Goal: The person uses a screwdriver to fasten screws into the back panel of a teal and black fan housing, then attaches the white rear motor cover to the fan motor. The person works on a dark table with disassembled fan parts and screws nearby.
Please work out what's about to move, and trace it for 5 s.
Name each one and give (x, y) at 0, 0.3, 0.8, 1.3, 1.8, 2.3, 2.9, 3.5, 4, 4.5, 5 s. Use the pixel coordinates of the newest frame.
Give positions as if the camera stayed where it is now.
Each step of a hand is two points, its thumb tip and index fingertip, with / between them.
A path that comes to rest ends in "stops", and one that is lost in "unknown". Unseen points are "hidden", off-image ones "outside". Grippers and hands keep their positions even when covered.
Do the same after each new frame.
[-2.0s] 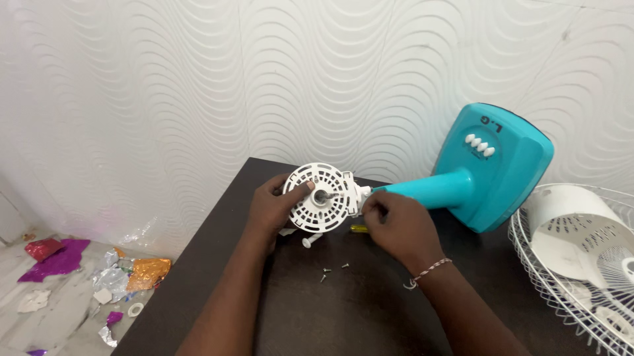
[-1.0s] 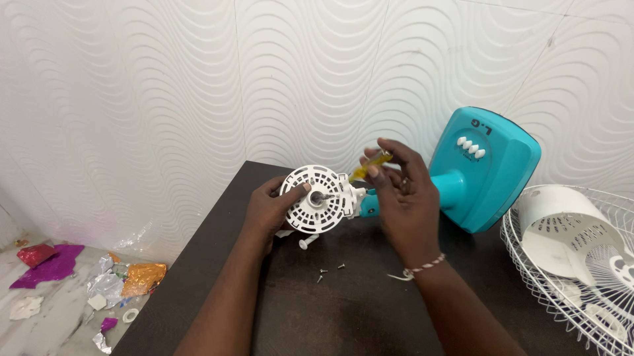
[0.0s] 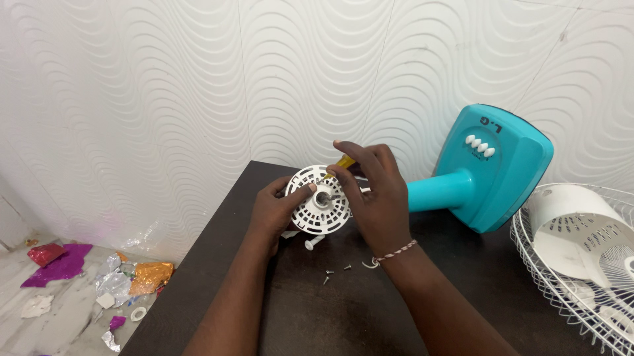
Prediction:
yellow-handled screwdriver: (341, 165) (334, 169) (327, 167) (326, 168) (329, 170) (335, 168) (326, 167) (328, 162) (331, 166) stops
right hand: (333, 170)/(340, 141) (323, 175)/(325, 145) (311, 173)/(311, 141) (320, 174)/(314, 144) (320, 174)/(311, 141) (319, 173)/(319, 140) (322, 169)/(313, 135) (313, 164)/(314, 142) (312, 169)/(316, 147) (326, 163)/(323, 124) (326, 161)/(327, 127)

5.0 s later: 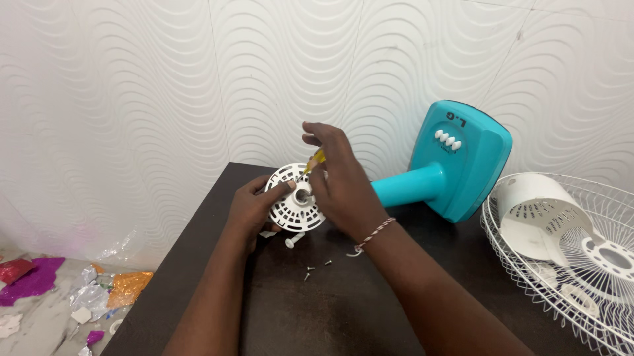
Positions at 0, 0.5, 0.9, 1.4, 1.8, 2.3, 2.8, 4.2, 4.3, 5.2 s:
yellow-handled screwdriver: (314, 161) (315, 162) (326, 164) (338, 166) (356, 181) (340, 200) (346, 200) (350, 203) (355, 203) (349, 202)
right hand: (305, 158)/(304, 125) (307, 163)/(303, 129) (302, 178)/(304, 159) (336, 166)/(349, 148) (337, 188)/(342, 154) (307, 241)/(326, 171) (320, 237)/(327, 176) (331, 230)/(330, 177) (345, 220)/(338, 177) (329, 204)/(337, 187)

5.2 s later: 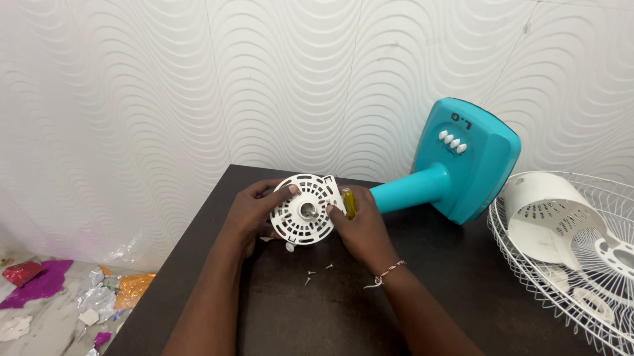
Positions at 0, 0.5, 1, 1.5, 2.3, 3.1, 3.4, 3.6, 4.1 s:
right hand: (328, 207)/(336, 189) (328, 215)/(332, 192) (328, 215)/(334, 190) (326, 214)/(335, 180) (323, 210)/(333, 178) (320, 206)/(330, 172) (321, 204)/(329, 172) (321, 200)/(331, 172) (321, 199)/(324, 177)

